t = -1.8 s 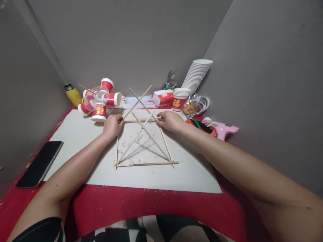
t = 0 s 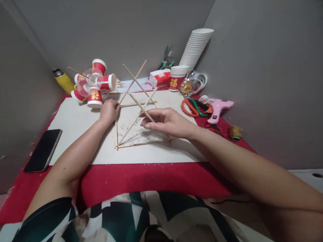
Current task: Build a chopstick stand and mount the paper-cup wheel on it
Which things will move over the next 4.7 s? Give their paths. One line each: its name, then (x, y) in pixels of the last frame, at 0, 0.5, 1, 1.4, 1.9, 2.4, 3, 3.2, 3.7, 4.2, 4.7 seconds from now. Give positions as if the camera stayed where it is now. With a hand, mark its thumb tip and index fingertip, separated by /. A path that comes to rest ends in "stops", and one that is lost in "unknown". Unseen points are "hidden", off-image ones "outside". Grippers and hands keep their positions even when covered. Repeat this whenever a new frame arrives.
left hand: (119, 106)/(120, 108) (119, 107)/(120, 109) (119, 107)/(120, 108) (119, 107)/(120, 107) (119, 104)/(119, 100) (120, 147)/(120, 143) (122, 147)/(117, 148) (121, 146)/(117, 148) (123, 145)/(118, 147) (123, 145)/(121, 146) (122, 145)/(121, 146)
right hand: (144, 129)/(138, 121) (133, 126)/(134, 127) (132, 126)/(134, 126) (145, 133)/(142, 129) (161, 135)/(159, 138) (163, 136)/(161, 139) (166, 138)/(163, 139) (170, 136)/(166, 136) (175, 138)/(167, 136) (174, 140)/(167, 139) (174, 139)/(169, 139)

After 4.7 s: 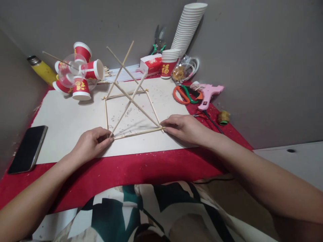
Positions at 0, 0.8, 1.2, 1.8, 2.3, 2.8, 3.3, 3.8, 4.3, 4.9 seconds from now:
wooden chopstick stand: (131, 101) (133, 103) (134, 106) (134, 106) (131, 105) (126, 104) (127, 107) (127, 105) stops
left hand: (112, 138)/(112, 139) (111, 146)/(113, 140) (111, 143)/(112, 141) (110, 143)/(112, 140) (105, 122)/(106, 117) (125, 68)/(123, 72) (125, 62)/(123, 68) (132, 61)/(127, 69) (132, 64)/(128, 71) (131, 64)/(128, 66)
right hand: (164, 128)/(160, 128) (155, 128)/(155, 129) (155, 127)/(156, 131) (155, 127)/(156, 130) (155, 126)/(155, 130) (153, 124)/(153, 127) (155, 125)/(152, 128) (155, 123)/(153, 128) (154, 124)/(153, 130) (162, 117)/(157, 120)

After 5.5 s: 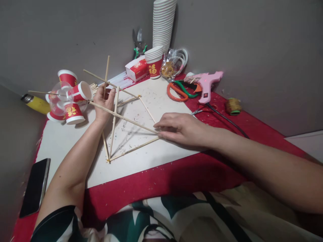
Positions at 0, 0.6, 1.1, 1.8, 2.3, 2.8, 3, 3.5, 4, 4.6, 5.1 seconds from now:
wooden chopstick stand: (119, 116) (119, 120) (120, 122) (120, 122) (120, 118) (119, 116) (119, 115) (120, 126) (119, 121) (121, 122) (122, 123)
left hand: (116, 88)/(110, 86) (107, 86)/(110, 86) (107, 86)/(111, 87) (113, 86)/(110, 83) (115, 87)/(107, 80) (118, 90)/(107, 80) (115, 100)/(100, 86) (117, 137)/(121, 122) (151, 136)/(148, 133) (164, 136)/(164, 136) (164, 136)/(163, 136)
right hand: (158, 133)/(153, 130) (151, 134)/(152, 137) (151, 135)/(155, 139) (152, 135)/(152, 136) (165, 128)/(160, 128) (168, 133)/(165, 136) (168, 134)/(166, 136) (167, 134)/(165, 137) (168, 134)/(165, 136) (169, 132)/(168, 137) (169, 132)/(170, 137)

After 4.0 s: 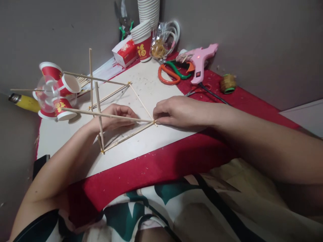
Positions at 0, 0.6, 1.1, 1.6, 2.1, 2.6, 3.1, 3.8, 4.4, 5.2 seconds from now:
wooden chopstick stand: (107, 113) (109, 114) (110, 115) (109, 121) (110, 125) (110, 124) (110, 125) (109, 124) (108, 118) (107, 118)
left hand: (138, 125)/(137, 122) (152, 123)/(153, 124) (152, 124)/(152, 123) (154, 125)/(152, 124) (155, 125)/(152, 124) (153, 127)/(152, 124) (154, 126)/(152, 123) (155, 128)/(154, 122) (155, 125)/(152, 124) (154, 126)/(151, 124)
right hand: (158, 121)/(156, 123) (159, 120)/(159, 124) (159, 119)/(160, 124) (156, 124)/(157, 123) (157, 124)/(158, 123) (157, 123)/(156, 121) (157, 123)/(157, 121) (160, 124)/(160, 122) (161, 119)/(160, 122) (154, 113)/(156, 117)

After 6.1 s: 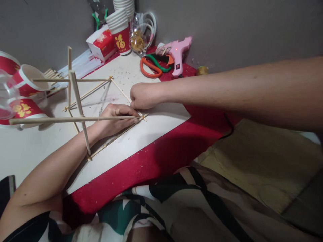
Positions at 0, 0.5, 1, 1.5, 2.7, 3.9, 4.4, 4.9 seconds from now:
left hand: (141, 122)/(139, 121) (141, 122)/(140, 120) (138, 121)/(139, 121) (138, 121)/(138, 122) (135, 122)/(134, 123) (86, 145)/(88, 138) (96, 164)/(96, 154) (91, 159)/(95, 155)
right hand: (126, 99)/(138, 108) (132, 106)/(132, 106) (131, 105)/(133, 104) (130, 105)/(132, 106) (122, 114)/(122, 118) (132, 124)/(136, 127) (130, 126)/(135, 125) (132, 127)/(138, 126)

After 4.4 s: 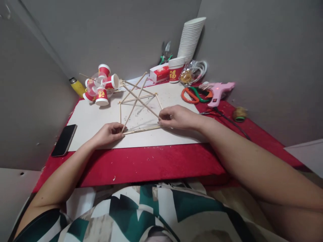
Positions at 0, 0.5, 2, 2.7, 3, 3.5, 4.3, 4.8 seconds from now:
left hand: (126, 135)/(127, 131) (125, 131)/(126, 132) (124, 132)/(123, 134) (119, 131)/(127, 130) (119, 131)/(126, 131) (120, 134)/(127, 131) (118, 135)/(127, 131) (118, 130)/(120, 134)
right hand: (160, 122)/(163, 124) (160, 124)/(165, 126) (158, 123)/(166, 127) (158, 123)/(162, 126) (158, 123)/(161, 126) (159, 125)/(162, 127) (119, 128)/(125, 129) (119, 125)/(125, 130)

